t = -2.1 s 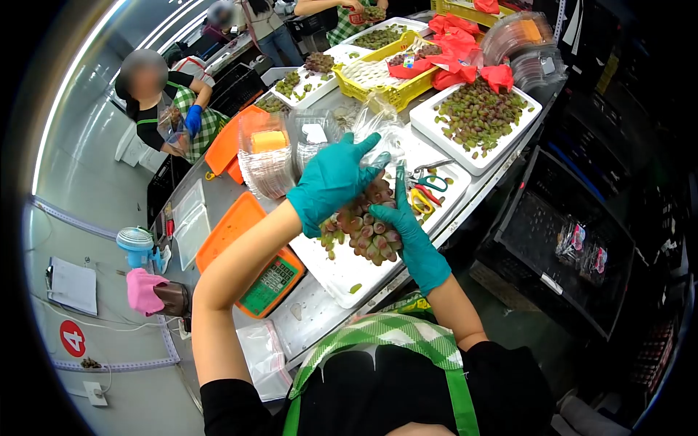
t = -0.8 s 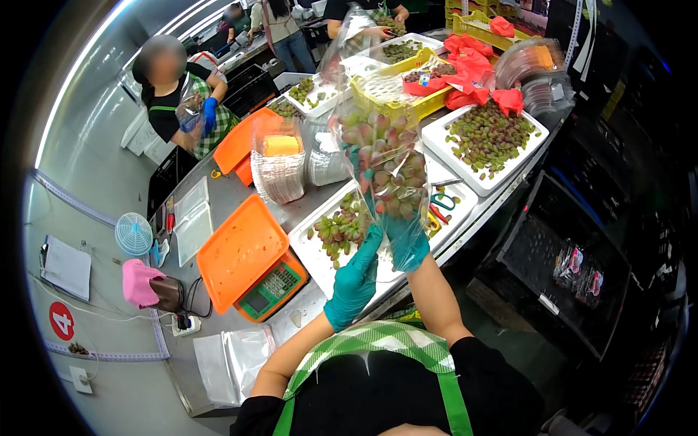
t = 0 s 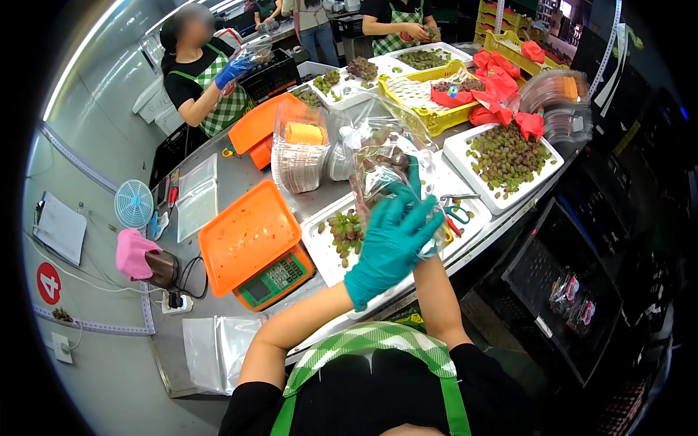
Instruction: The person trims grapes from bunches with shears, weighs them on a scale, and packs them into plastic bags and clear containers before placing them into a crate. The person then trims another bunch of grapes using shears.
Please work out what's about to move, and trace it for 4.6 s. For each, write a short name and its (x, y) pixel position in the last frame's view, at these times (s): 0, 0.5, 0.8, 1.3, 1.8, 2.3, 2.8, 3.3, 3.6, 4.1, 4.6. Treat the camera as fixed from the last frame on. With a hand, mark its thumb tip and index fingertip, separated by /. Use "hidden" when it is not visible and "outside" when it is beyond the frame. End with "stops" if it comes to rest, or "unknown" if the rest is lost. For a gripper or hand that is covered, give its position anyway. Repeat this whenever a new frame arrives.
red-green grape bunch: (384, 166) (366, 166) (334, 193) (289, 228) (279, 210) (291, 202) (312, 204) (317, 207) (287, 221) (261, 232) (276, 222)
clear plastic bag: (389, 169) (372, 176) (347, 204) (319, 243) (339, 229) (304, 205) (314, 203) (322, 205) (312, 216) (284, 221) (274, 217)
left hand: (419, 242)/(441, 214) (372, 244)/(366, 177) (298, 178)/(325, 168) (267, 228)/(285, 205) (256, 210)/(279, 186) (279, 197)/(260, 184) (301, 221)/(246, 197) (304, 244)/(263, 214) (247, 242)/(273, 212) (223, 238)/(242, 212) (283, 233)/(266, 203)
right hand: (380, 176)/(398, 148) (365, 172)/(383, 140) (325, 198)/(339, 150) (320, 264)/(308, 215) (533, 250)/(528, 243) (336, 210)/(331, 192) (351, 206)/(321, 198) (370, 208)/(340, 195) (327, 228)/(324, 195) (313, 282)/(302, 231) (297, 179)/(302, 159)

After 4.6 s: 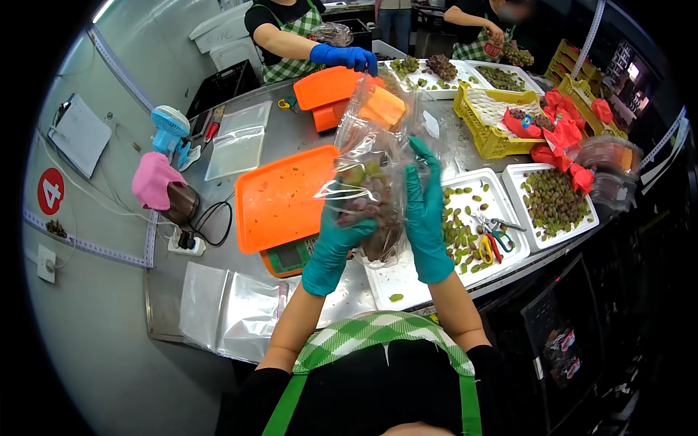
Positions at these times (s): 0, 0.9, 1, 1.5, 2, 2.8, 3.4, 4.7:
red-green grape bunch: (365, 202) (383, 248) (383, 248) (348, 242) (240, 234) (286, 199) (283, 203) (277, 209)
clear plastic bag: (368, 196) (383, 246) (384, 245) (348, 239) (239, 232) (289, 196) (285, 201) (277, 209)
clear clamshell container: hidden (431, 139) (431, 139) (432, 127) (284, 184) (293, 198) (281, 195) (276, 203)
left hand: (375, 217)/(356, 177) (375, 265)/(371, 244) (366, 259)/(373, 249) (325, 239)/(343, 224) (218, 238)/(236, 215) (284, 185)/(291, 183) (280, 205)/(282, 188) (234, 203)/(231, 185)
right hand: (413, 166)/(418, 146) (400, 209)/(384, 206) (394, 204)/(387, 197) (421, 142)/(419, 129) (319, 193)/(316, 200) (332, 186)/(322, 170) (314, 170)/(312, 155) (312, 204)/(318, 195)

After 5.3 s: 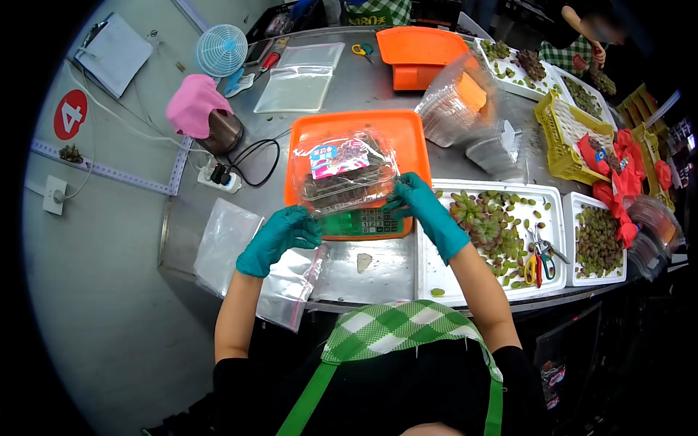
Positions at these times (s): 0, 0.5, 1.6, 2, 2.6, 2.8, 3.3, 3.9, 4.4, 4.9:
red-green grape bunch: (345, 180) (350, 183) (370, 177) (496, 308) outside outside (342, 428) hidden hidden hidden
clear plastic bag: (345, 180) (350, 183) (370, 177) (496, 308) outside outside (342, 428) hidden hidden hidden
clear clamshell container: (345, 172) (349, 174) (369, 178) (496, 305) outside outside (342, 429) hidden hidden hidden
left hand: (301, 207)/(313, 216) (302, 203)/(313, 210) (320, 217)/(326, 213) (441, 312)/(442, 307) (462, 410)/(460, 407) (458, 408)/(454, 405) (439, 421)/(439, 416) (454, 365)/(455, 357) (524, 287)/(522, 284) (565, 239)/(561, 236)
right hand: (395, 182)/(392, 186) (403, 180)/(398, 186) (412, 208)/(414, 204) (493, 354)/(493, 348) outside outside outside (489, 412)/(498, 405) (567, 297)/(568, 286) (599, 169)/(619, 156)

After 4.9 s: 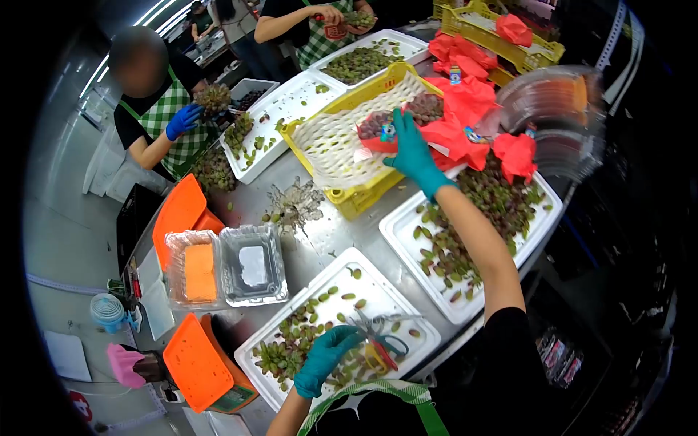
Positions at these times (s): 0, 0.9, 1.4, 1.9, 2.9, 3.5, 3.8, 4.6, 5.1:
purple grape bunch: (380, 125) hidden hidden hidden (339, 356) (280, 366) (271, 383) (279, 387) (281, 393)
red paper wrapper: (384, 138) (349, 181) (332, 357) (323, 364) (458, 171) (429, 196) stops
red-handled shears: (376, 343) (376, 343) (376, 343) (376, 343) (376, 343) (376, 343) (376, 343) (385, 331) (383, 306)
teal-handled scissors: (389, 342) (389, 342) (389, 342) (389, 342) (389, 342) (389, 342) (389, 342) (399, 315) (395, 294)
left hand: (354, 340)/(358, 331) (318, 313)/(290, 282) (280, 357)/(273, 347) (269, 374)/(266, 374) (370, 226)/(344, 181) (251, 376)/(282, 337) (236, 382)/(259, 346) (244, 378)/(261, 347) (248, 381)/(262, 353)
right hand: (386, 162)/(396, 114) (330, 178)/(329, 162) (316, 349)/(299, 347) (330, 360)/(304, 355) (363, 341)/(343, 329) (332, 365)/(331, 320) (382, 361)/(384, 311) (380, 331)/(393, 304) (399, 304)/(391, 284)

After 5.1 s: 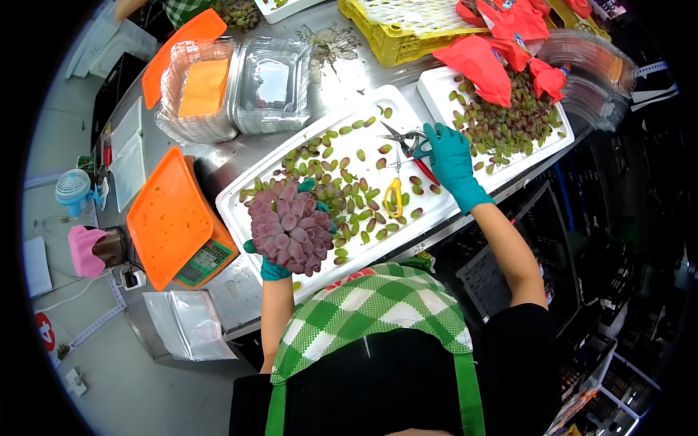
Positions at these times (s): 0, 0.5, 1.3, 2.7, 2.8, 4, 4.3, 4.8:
purple grape bunch: (290, 227) (305, 224) (330, 220) (310, 221) (314, 221) (305, 222) (288, 220) (274, 213)
red-handled shears: (412, 152) (425, 128) (371, 183) (383, 202) (382, 198) (399, 137) (398, 146) (398, 146)
teal-handled scissors: (420, 148) (435, 158) (397, 162) (397, 162) (397, 162) (397, 162) (390, 165) (402, 160)
yellow-handled scissors: (394, 194) (394, 194) (394, 194) (394, 194) (394, 194) (394, 194) (394, 194) (385, 182)
metal tweezers: hidden hidden hidden (396, 191) (396, 190) (419, 131) (422, 124) (422, 124)
right hand: (432, 151)/(431, 125) (460, 136)/(468, 125) (377, 237)/(386, 155) (419, 227)/(396, 177) (420, 219)/(395, 172) (401, 162)/(401, 119) (403, 167)/(391, 138) (401, 180)/(387, 160)

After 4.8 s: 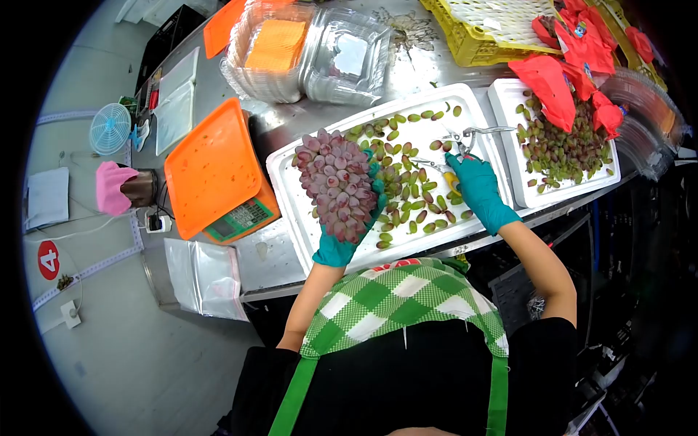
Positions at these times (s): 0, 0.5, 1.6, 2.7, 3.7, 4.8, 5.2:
purple grape bunch: (336, 183) (340, 180) (354, 206) (356, 200) (369, 191) (358, 188) hidden
yellow-handled scissors: (449, 178) (442, 182) (375, 261) (372, 229) (405, 207) (363, 238) (436, 198)
left hand: (334, 177)/(364, 159) (319, 183)/(347, 164) (299, 207)/(337, 172) (308, 193)/(348, 164) (315, 195)/(362, 164) (321, 199)/(344, 169) unknown
right hand: (460, 180)/(450, 156) (445, 179)/(440, 148) (393, 191)/(373, 179) (380, 184)/(393, 141) (396, 181)/(389, 161) (387, 199)/(405, 145) (443, 192)/(456, 172)

